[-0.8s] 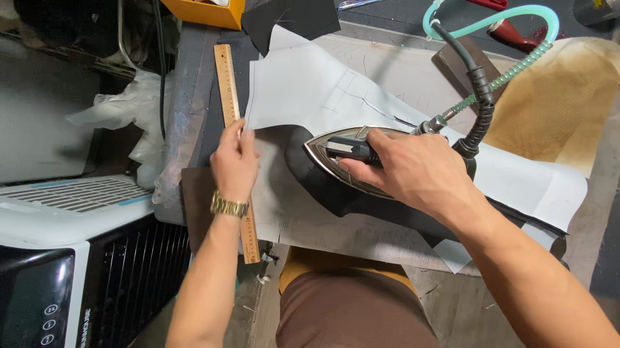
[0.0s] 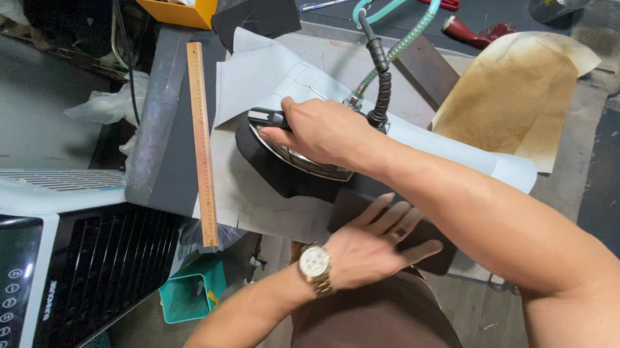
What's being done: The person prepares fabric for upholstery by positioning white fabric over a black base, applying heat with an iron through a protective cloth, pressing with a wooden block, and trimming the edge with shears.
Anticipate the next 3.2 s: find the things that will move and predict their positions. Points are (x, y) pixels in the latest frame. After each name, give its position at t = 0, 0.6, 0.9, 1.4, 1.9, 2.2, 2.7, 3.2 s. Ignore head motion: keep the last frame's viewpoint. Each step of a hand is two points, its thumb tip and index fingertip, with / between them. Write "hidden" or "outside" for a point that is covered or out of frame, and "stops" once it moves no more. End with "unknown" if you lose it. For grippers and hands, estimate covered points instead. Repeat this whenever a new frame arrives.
black and chrome steam iron: (312, 143) (298, 133) (280, 126) (205, 104) (287, 20) (487, 117) (488, 153) (484, 157)
dark brown wooden block: (392, 230) hidden hidden hidden (292, 138) stops
left hand: (398, 257)/(424, 235) (416, 199)/(431, 184) (394, 187)/(407, 172) (334, 168)/(341, 152) (309, 170)/(326, 146) (362, 193)/(366, 187) (394, 202)/(392, 200) (385, 205)/(384, 214)
right hand: (268, 129)/(301, 129) (250, 119)/(280, 115) (229, 108)/(261, 103) (152, 89)/(185, 80) (257, 3)/outside (476, 80)/(515, 97) (477, 137)/(489, 133) (462, 148)/(502, 148)

